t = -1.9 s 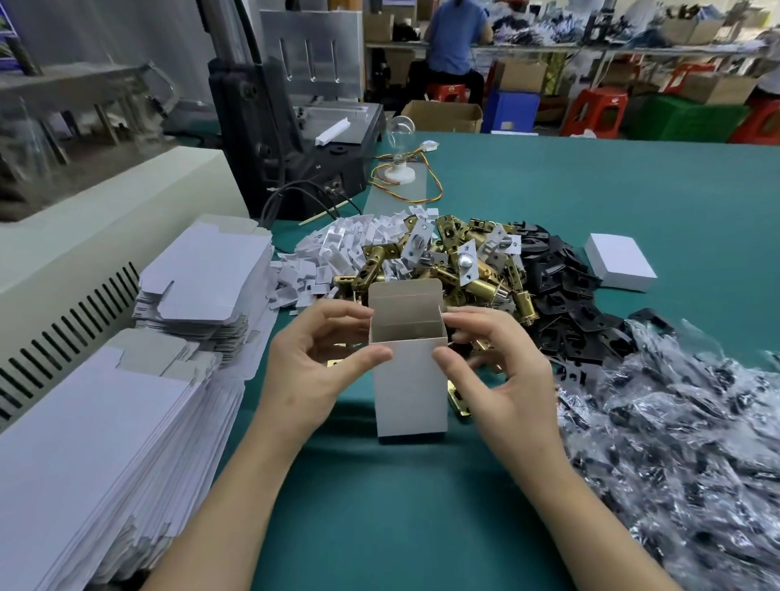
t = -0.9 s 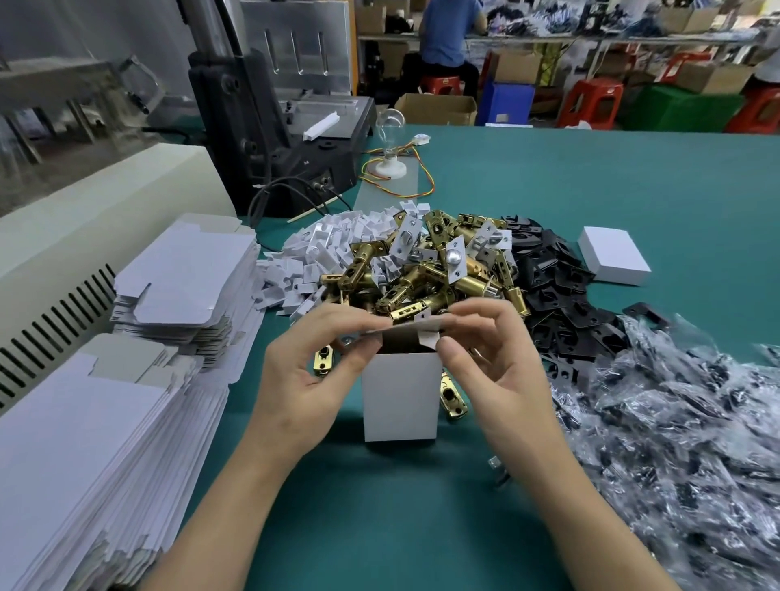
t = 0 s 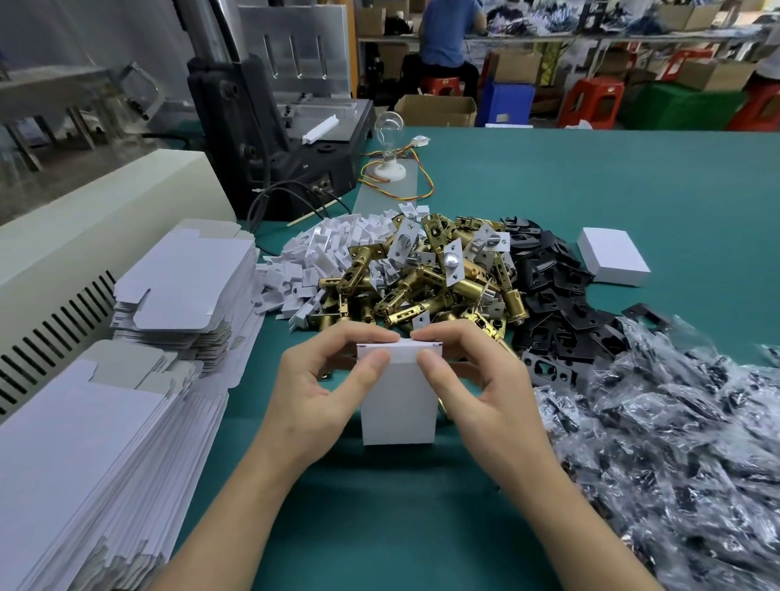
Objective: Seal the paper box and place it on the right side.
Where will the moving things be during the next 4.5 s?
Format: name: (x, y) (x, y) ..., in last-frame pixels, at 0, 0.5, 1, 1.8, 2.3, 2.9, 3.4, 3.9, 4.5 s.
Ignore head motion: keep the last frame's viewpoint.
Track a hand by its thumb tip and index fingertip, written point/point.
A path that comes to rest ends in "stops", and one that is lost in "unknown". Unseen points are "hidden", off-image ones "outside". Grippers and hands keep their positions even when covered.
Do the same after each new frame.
white paper box: (399, 392) (398, 393) (398, 396) (399, 397) (400, 396) (400, 396) (388, 369) (592, 172) (606, 238)
left hand: (381, 347)/(396, 335) (371, 333)/(395, 332) (374, 339)/(397, 331) (383, 357)/(397, 339) (383, 366)/(396, 343) (388, 373)/(398, 345) (363, 335)/(369, 311) (347, 312)/(384, 315) (379, 341)/(405, 345)
right hand: (424, 349)/(414, 339) (424, 346)/(413, 343) (425, 353)/(409, 339) (424, 368)/(410, 347) (424, 369)/(413, 353) (424, 366)/(410, 351) (353, 429)/(405, 329) (567, 202)/(620, 177) (590, 266)/(640, 243)

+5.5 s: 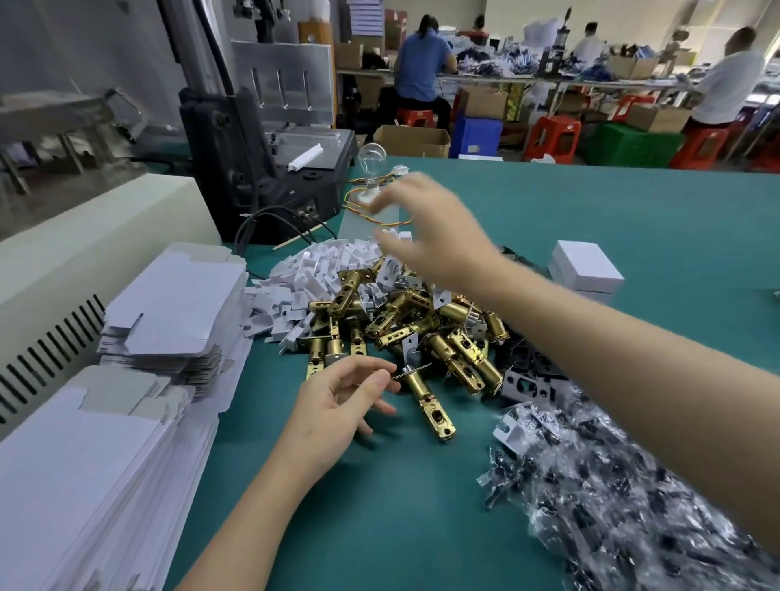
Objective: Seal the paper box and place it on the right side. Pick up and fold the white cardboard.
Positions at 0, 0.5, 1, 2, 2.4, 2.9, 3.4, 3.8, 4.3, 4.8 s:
white paper box: (178, 297) (174, 299) (174, 297) (388, 416) (382, 426) (378, 430) (380, 422) (382, 399) (392, 398) (402, 387)
left hand: (376, 373)/(391, 370) (353, 397)/(340, 407) (348, 397)/(347, 395) (382, 367)/(404, 359) (373, 350)/(420, 357) (393, 383)/(433, 374) (395, 390)/(411, 372) (386, 363)/(388, 351) (387, 371)/(384, 354) (378, 367)/(354, 297)
right hand: (378, 230)/(373, 210) (240, 295)/(186, 282) (248, 279)/(209, 273) (400, 376)/(403, 334) (391, 383)/(397, 340) (390, 381)/(393, 350) (404, 376)/(436, 376) (409, 364)/(396, 367) (423, 359)/(410, 354) (419, 360)/(440, 303)

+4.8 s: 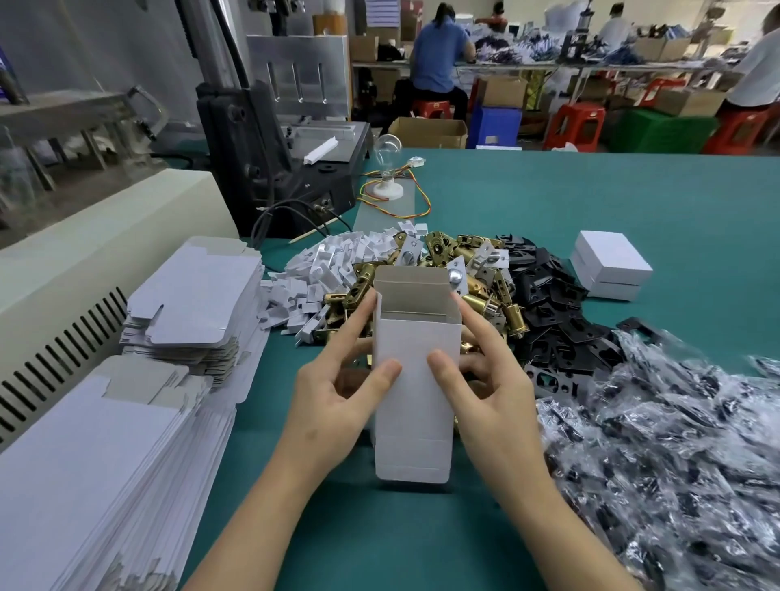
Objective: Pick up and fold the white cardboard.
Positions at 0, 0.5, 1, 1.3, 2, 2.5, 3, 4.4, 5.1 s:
white paper box: (417, 380) (425, 408) (420, 412) (415, 411) (414, 438) (418, 438) (423, 445) (417, 453) (439, 442)
left hand: (392, 360)/(368, 288) (391, 368)/(398, 339) (389, 354)/(400, 341) (381, 354)/(379, 298) (392, 358)/(404, 363) (386, 362)/(400, 352) (389, 365)/(406, 357) (390, 360)/(402, 367) (395, 364)/(414, 359)
right hand: (435, 353)/(456, 294) (442, 344)/(431, 344) (438, 345)/(424, 346) (442, 353)/(445, 319) (427, 352)/(412, 353) (419, 362)/(415, 347) (413, 377)/(402, 354) (409, 383)/(403, 357) (432, 364)/(431, 358)

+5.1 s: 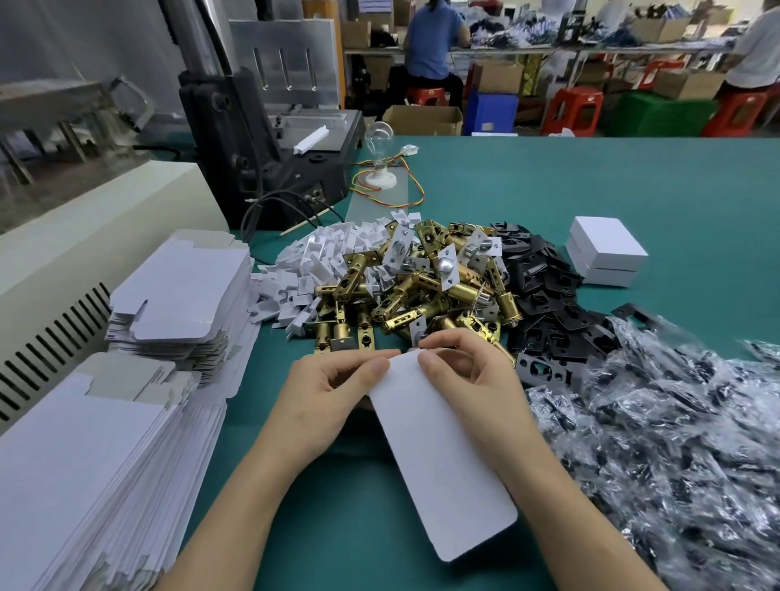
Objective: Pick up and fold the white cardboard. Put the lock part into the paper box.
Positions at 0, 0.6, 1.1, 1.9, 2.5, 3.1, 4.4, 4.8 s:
white paper box: (430, 433) (380, 384) (388, 370) (397, 398) (398, 399) (384, 404) (392, 396) (401, 390)
brass door latch: hidden hidden hidden (446, 405) (446, 405) (440, 397) (383, 357) hidden
left hand: (385, 356)/(403, 350) (354, 340)/(378, 343) (383, 368)/(379, 333) (399, 417)/(397, 394) (401, 415)/(398, 390) (382, 428)/(392, 401) (396, 405)/(383, 386) (397, 409)/(391, 386)
right hand: (423, 354)/(421, 349) (399, 381)/(390, 329) (393, 398)/(397, 356) (478, 294)/(473, 289) (498, 284)/(477, 269) (425, 409)/(471, 401) (385, 334)/(426, 344) (320, 264)/(360, 264)

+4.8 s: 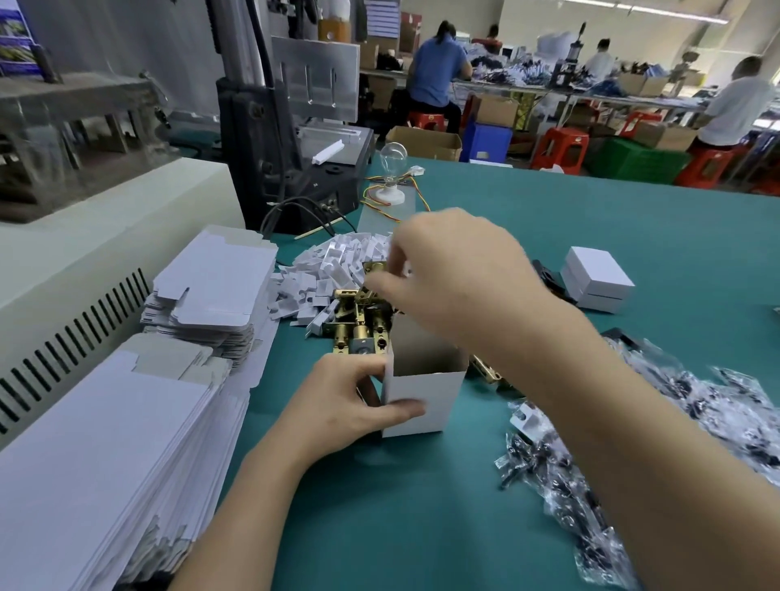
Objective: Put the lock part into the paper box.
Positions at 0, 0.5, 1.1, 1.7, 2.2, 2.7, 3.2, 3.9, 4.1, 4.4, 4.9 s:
white paper box: (423, 388) (416, 393) (408, 399) (423, 387) (416, 394) (420, 384) (421, 384) (421, 385) (421, 385) (419, 382) (413, 374)
white plastic lock part: hidden hidden hidden (422, 291) (406, 361) hidden hidden hidden hidden hidden hidden
black strike plate: hidden hidden hidden hidden hidden hidden hidden (524, 311) (477, 290) (423, 317) (400, 321)

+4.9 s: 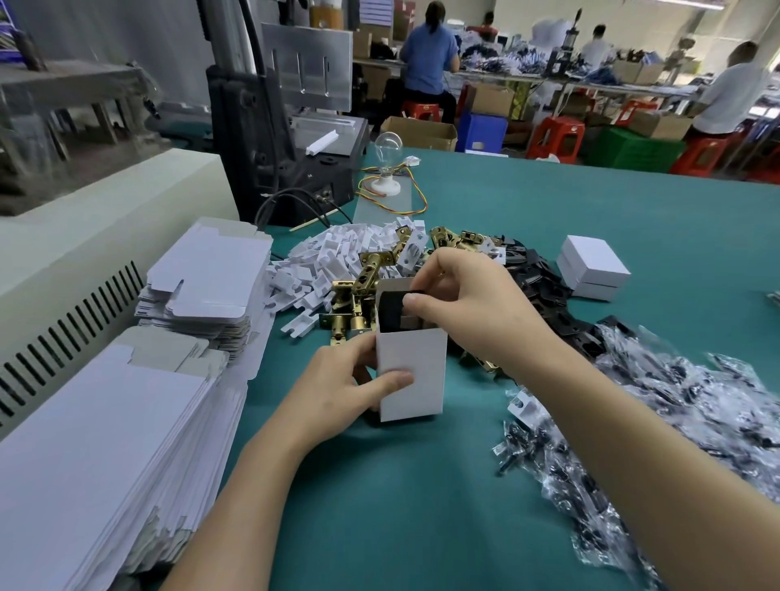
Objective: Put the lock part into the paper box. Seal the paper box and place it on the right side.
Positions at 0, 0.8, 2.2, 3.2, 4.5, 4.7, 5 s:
white paper box: (411, 363) (410, 360) (419, 373) (413, 356) (424, 372) stops
left hand: (406, 373)/(404, 348) (412, 386)/(402, 346) (417, 415)/(417, 372) (394, 340)/(396, 305) (400, 341)/(418, 341) (407, 337)/(417, 333) (407, 334)/(416, 322)
right hand: (406, 297)/(417, 294) (472, 279)/(462, 277) (473, 314)/(491, 306) (433, 324)/(432, 324) (446, 345)/(438, 338) (458, 341)/(439, 329) (443, 340)/(436, 327)

